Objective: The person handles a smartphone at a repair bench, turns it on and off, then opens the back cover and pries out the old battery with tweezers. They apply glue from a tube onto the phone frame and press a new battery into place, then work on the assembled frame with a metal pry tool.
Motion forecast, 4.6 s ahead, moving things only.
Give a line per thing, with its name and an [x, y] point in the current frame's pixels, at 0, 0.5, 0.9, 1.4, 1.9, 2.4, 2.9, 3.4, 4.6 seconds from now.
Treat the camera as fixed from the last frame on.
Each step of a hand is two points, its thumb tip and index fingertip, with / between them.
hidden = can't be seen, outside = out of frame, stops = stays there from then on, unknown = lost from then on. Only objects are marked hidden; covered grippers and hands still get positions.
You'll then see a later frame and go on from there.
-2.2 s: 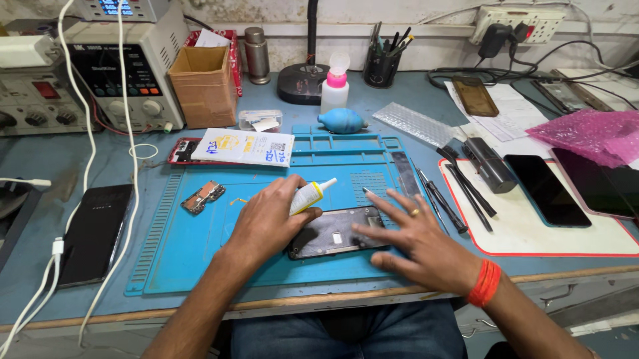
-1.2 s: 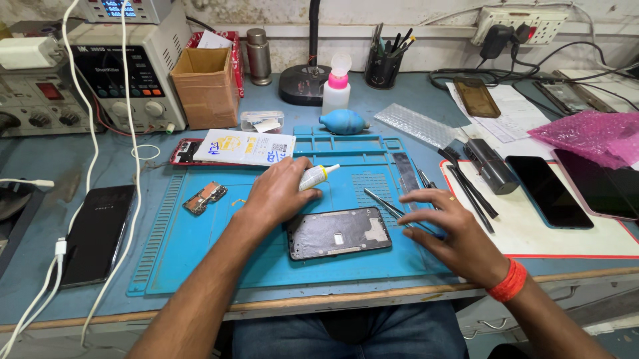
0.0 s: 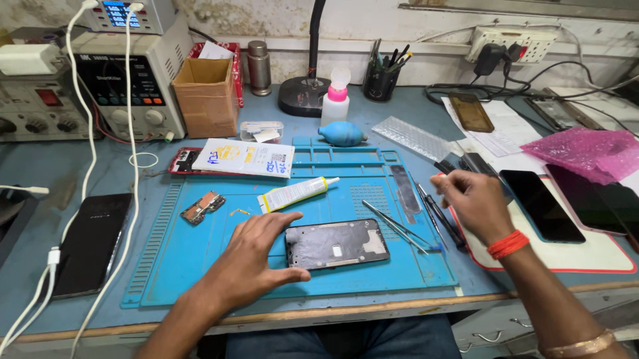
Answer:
opened smartphone frame: [336, 244] [338, 240] [341, 244] [338, 276] [340, 271] [338, 258] [341, 263] [343, 264] [349, 259]
white battery with yellow edges: hidden hidden hidden [345, 274] [347, 269] [342, 259] [338, 259] [348, 264] [404, 188]
left hand: [309, 277]/[301, 212] [305, 274]/[306, 209] [301, 276]/[302, 217] [302, 321]/[303, 239] [301, 312]/[310, 231] [301, 297]/[311, 221] [302, 291]/[307, 225] [302, 293]/[307, 227] [308, 294]/[311, 223]
right hand: [435, 182]/[441, 191] [377, 223]/[367, 208] [381, 231]/[372, 226] [382, 300]/[375, 286] [368, 292]/[358, 241] [335, 286]/[314, 251] [349, 293]/[319, 250] [343, 297]/[318, 247] [411, 191]/[416, 177]

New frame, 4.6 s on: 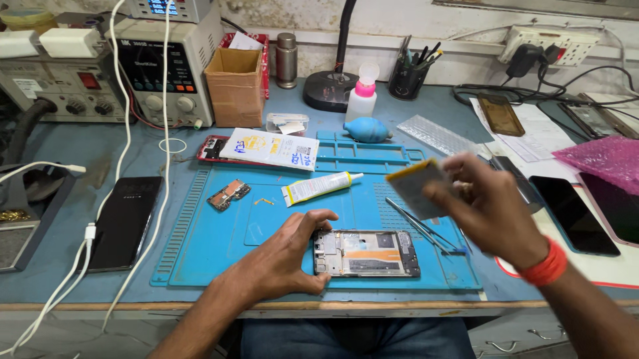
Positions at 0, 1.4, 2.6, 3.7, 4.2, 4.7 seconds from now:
opened smartphone frame: [365, 253] [366, 246] [349, 260] [362, 263] [368, 264] [370, 258]
metal tweezers: [417, 222] [417, 222] [423, 223] [461, 270] [470, 297] [470, 286]
left hand: [326, 282]/[333, 217] [325, 272]/[335, 204] [323, 252]/[343, 230] [349, 294]/[365, 234] [359, 283]/[359, 245] [359, 265]/[354, 249]
right hand: [428, 193]/[433, 181] [413, 242]/[406, 225] [414, 234]/[424, 226] [450, 271]/[450, 261] [473, 299]/[467, 288] [476, 291]/[472, 282]

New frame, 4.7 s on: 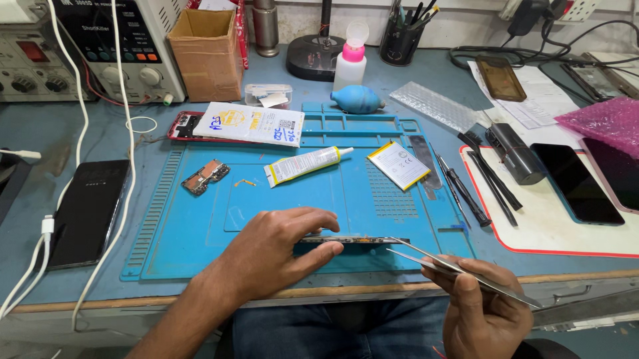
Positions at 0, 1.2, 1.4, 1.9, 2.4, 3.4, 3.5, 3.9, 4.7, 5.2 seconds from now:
opened smartphone frame: [351, 240] [351, 266] [348, 243] [353, 241] [352, 227] [355, 216] stops
metal tweezers: [463, 273] [448, 98] [426, 47] [405, 36] [401, 28] [410, 41] [409, 47] [407, 58] [422, 200] [418, 201]
left hand: [339, 250]/[334, 231] [339, 302]/[351, 244] [339, 275]/[344, 223] [343, 243]/[346, 221] [332, 225]/[346, 201] [355, 241]/[351, 198] [353, 242]/[351, 200] [353, 242]/[351, 197] [354, 246]/[361, 203] [352, 243]/[358, 199]
right hand: [468, 271]/[464, 261] [445, 97]/[448, 96] [416, 44]/[418, 44] [393, 36]/[394, 35] [390, 33]/[392, 33] [399, 40]/[402, 36] [401, 47]/[404, 42] [398, 55]/[399, 53] [418, 203]/[417, 199] [409, 208]/[410, 202]

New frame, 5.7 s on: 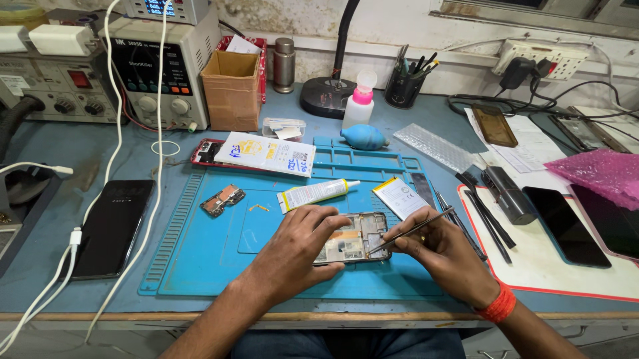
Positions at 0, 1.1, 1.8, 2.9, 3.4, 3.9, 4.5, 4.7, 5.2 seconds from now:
opened smartphone frame: [342, 239] [355, 256] [366, 266] [368, 267] [371, 270] [374, 273] stops
metal tweezers: [411, 230] [444, 251] [452, 272] [451, 289] [453, 289] [458, 292] [461, 299] stops
left hand: [339, 271]/[345, 220] [343, 289]/[357, 238] [348, 300]/[378, 254] [355, 304]/[374, 248] [357, 306]/[378, 254] [360, 309]/[382, 256] stops
right hand: [400, 242]/[403, 232] [433, 258]/[437, 246] [436, 280]/[446, 260] [437, 294]/[445, 282] [441, 295]/[450, 282] [445, 298]/[454, 287] [445, 302]/[454, 292] [447, 305]/[455, 295] [450, 306]/[458, 296]

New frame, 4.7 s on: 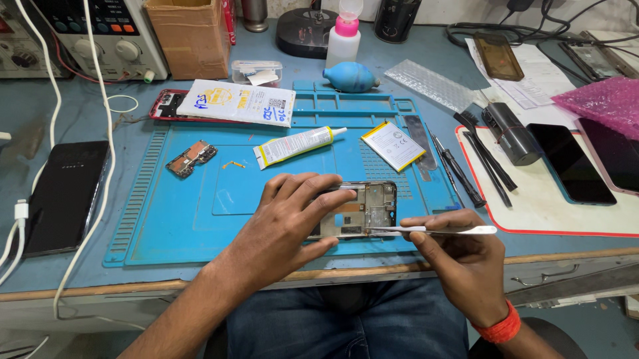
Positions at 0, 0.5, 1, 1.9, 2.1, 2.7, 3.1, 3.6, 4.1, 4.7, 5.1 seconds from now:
metal tweezers: [433, 230] [435, 231] [427, 275] [416, 282] [421, 270] [404, 287] [411, 270] [405, 288] [408, 285] [412, 283] [432, 245]
right hand: [419, 235]/[427, 225] [421, 236]/[429, 226] [408, 274]/[423, 266] [399, 273]/[409, 267] [400, 264]/[408, 254] [382, 274]/[387, 255] [388, 262]/[389, 244] [379, 274]/[385, 256] [384, 269]/[390, 254] [392, 269]/[395, 255] [416, 245]/[414, 235]

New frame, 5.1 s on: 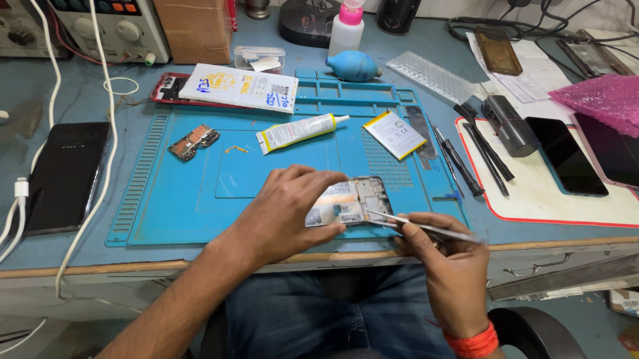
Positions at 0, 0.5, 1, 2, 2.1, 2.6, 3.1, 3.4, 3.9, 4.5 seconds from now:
opened smartphone frame: [340, 202] [344, 205] [346, 205] [344, 207] [343, 209] [350, 190] [360, 192] [360, 205] stops
metal tweezers: [425, 228] [491, 214] [422, 211] [478, 199] [486, 203] [466, 219] [473, 220] [477, 218] [459, 204] [463, 200]
left hand: [340, 231]/[343, 179] [343, 230]/[341, 187] [345, 231]/[344, 187] [330, 238]/[343, 185] [324, 241]/[340, 183] [327, 207]/[347, 170] [336, 210]/[342, 193] [339, 216]/[346, 201] stops
right hand: [410, 228]/[408, 219] [477, 211]/[460, 213] [388, 236]/[390, 204] [509, 169]/[459, 198] [512, 175]/[460, 204] [482, 209]/[465, 209] [460, 218]/[459, 210] [468, 214]/[477, 207] [449, 201]/[458, 193] [443, 201]/[455, 193]

